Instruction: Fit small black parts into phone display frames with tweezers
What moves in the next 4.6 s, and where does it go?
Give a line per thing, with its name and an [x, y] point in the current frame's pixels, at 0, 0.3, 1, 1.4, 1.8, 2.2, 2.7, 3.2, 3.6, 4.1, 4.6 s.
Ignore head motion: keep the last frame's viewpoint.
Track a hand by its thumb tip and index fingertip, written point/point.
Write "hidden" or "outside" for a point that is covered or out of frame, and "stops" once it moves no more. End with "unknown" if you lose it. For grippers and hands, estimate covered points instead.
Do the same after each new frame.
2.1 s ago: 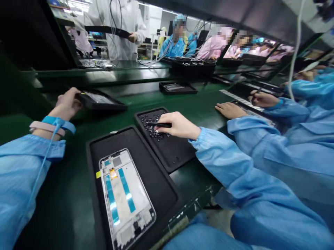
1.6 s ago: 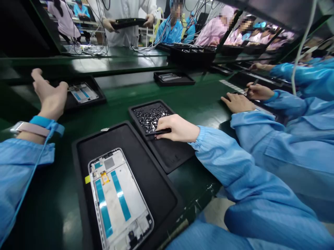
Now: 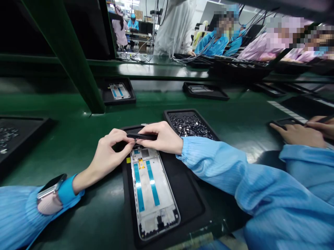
black tweezers: [142, 137] [141, 137] [142, 142] [139, 143] [142, 137] [142, 132] [155, 124] [149, 127] [150, 125] [148, 127] [144, 131]
small black part: [136, 141] [136, 142] [136, 148] [137, 148] [139, 146] [140, 148] hidden hidden hidden hidden hidden
left hand: [133, 142]/[134, 143] [133, 143]/[135, 143] [132, 148]/[135, 144] [133, 148]/[136, 145] [133, 149]/[137, 149] [136, 151]/[137, 153] [135, 151]/[138, 153] [133, 151]/[136, 153] stops
right hand: [139, 141]/[136, 140] [139, 142]/[136, 140] [142, 145]/[140, 145] [142, 147]/[143, 147] [143, 145]/[142, 146] [143, 145]/[142, 146] [140, 128]/[144, 133] [134, 137]/[142, 135] [135, 134]/[143, 133] [134, 136]/[142, 136] [134, 140]/[138, 141]

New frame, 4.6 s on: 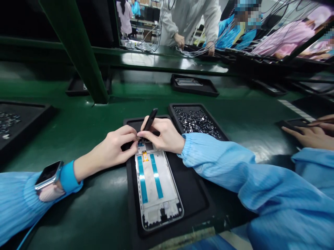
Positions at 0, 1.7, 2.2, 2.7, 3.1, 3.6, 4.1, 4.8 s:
black tray with phone frame: [163, 179] [135, 78] [133, 75] stops
black tray with phone frame: [194, 85] [194, 80] [188, 74] [131, 155] [146, 172] [156, 180] stops
black tweezers: [149, 124] hidden hidden [169, 213] [198, 180] [223, 153] [218, 156] [192, 128]
left hand: [138, 142]/[140, 144] [131, 95]/[130, 91] [131, 94]/[128, 87] [107, 101]/[113, 98] [126, 120]/[126, 111] [123, 120]/[127, 114] [126, 121]/[127, 114] [127, 121]/[128, 115]
right hand: [138, 132]/[142, 133] [162, 76]/[166, 74] [163, 80]/[167, 76] [167, 194]/[165, 183] [201, 156]/[196, 151] [215, 154]/[209, 151] [211, 161]/[207, 161] [188, 132]/[190, 133]

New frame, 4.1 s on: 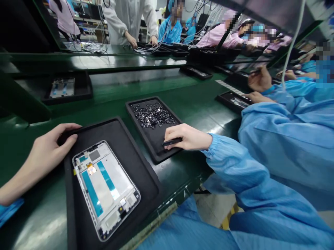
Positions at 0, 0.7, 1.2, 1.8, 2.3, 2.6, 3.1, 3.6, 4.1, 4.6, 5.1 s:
black tweezers: [172, 142] [151, 123] [150, 123] [158, 116] [159, 111] [162, 107] [162, 107] [139, 108] [108, 123] [109, 125] [108, 131]
small black part: hidden hidden hidden hidden [150, 119] [152, 117] [152, 116] [126, 126] [95, 144] stops
left hand: [76, 136]/[79, 127] [78, 136]/[80, 128] [72, 133]/[72, 125] [112, 132]/[117, 134] [147, 122]/[147, 123] [151, 126]/[149, 125] [149, 124]/[148, 125] [126, 128]/[122, 128] [97, 145]/[97, 142] [96, 144]/[93, 140] [89, 140]/[83, 141]
right hand: [167, 148]/[166, 149] [148, 127]/[151, 128] [148, 125]/[149, 126] [152, 122]/[156, 122] [152, 119]/[151, 118] [155, 115]/[153, 113] [155, 114]/[152, 113] [129, 122]/[128, 121] [94, 145]/[97, 142] [95, 145]/[98, 142] [102, 142]/[103, 142]

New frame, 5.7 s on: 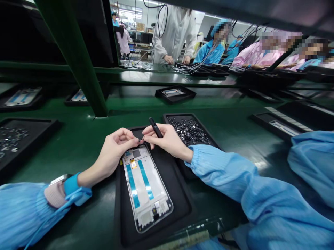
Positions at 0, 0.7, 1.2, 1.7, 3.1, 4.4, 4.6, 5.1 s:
black tweezers: [156, 128] [154, 130] [151, 131] [150, 143] [132, 143] [136, 136] [131, 135] [151, 120]
left hand: [142, 140]/[132, 139] [144, 141]/[136, 142] [144, 142]/[135, 141] [142, 138]/[138, 136] [118, 151]/[121, 149] [121, 153]/[130, 148] [122, 153]/[131, 151] [122, 152]/[127, 150]
right hand: [144, 139]/[143, 136] [142, 141]/[142, 139] [141, 139]/[142, 140] [147, 143]/[141, 141] [129, 146]/[130, 146] [134, 147]/[131, 147] [133, 147]/[131, 149] [140, 110]/[138, 132]

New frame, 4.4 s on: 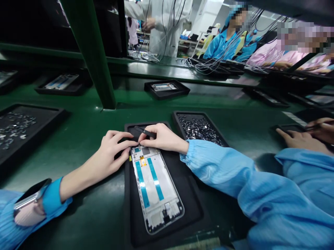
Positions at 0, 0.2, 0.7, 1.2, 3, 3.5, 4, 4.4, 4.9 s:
black tray with phone frame: [161, 185] [161, 185] [161, 185] [161, 185] [152, 130] [160, 106] [167, 83] stops
black tray with phone frame: [166, 88] [166, 88] [166, 88] [166, 88] [155, 79] [148, 112] [149, 179] [164, 183] [164, 183]
black tweezers: [146, 132] [140, 130] [165, 116] [149, 124] hidden [180, 156] [199, 141] [207, 134] [211, 137]
left hand: [130, 148]/[139, 144] [131, 148]/[139, 146] [131, 148]/[135, 145] [132, 146]/[134, 145] [144, 162]/[144, 162] unknown
right hand: [143, 142]/[140, 143] [142, 143]/[140, 144] [156, 104]/[150, 127] [136, 135]/[143, 130] [142, 89]/[144, 85] [181, 153]/[178, 147] [189, 195]/[182, 186] [204, 138]/[201, 137] [205, 140]/[203, 139]

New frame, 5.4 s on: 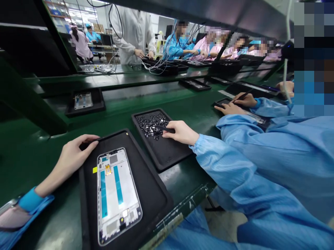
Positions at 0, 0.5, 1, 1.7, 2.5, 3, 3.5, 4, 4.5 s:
black tweezers: [168, 130] [166, 130] [145, 127] [116, 125] [115, 122] [112, 125] [112, 129] [112, 129] [113, 132]
small black part: hidden hidden [138, 134] [99, 140] [100, 139] [99, 140] [102, 141] [102, 142] [99, 141]
left hand: [99, 142]/[99, 139] [99, 143]/[100, 139] [104, 141]/[108, 141] [99, 140]/[99, 143] [99, 141]/[99, 143] [100, 142]/[101, 145] [103, 144]/[104, 139] [102, 146]/[103, 140] [101, 145]/[100, 144]
right hand: [163, 135]/[164, 135] [163, 135]/[163, 135] [142, 131]/[142, 133] [102, 132]/[102, 133] [97, 136]/[105, 138] [95, 143]/[104, 142] [106, 145]/[107, 144] [107, 144]/[106, 144] [100, 145]/[100, 140]

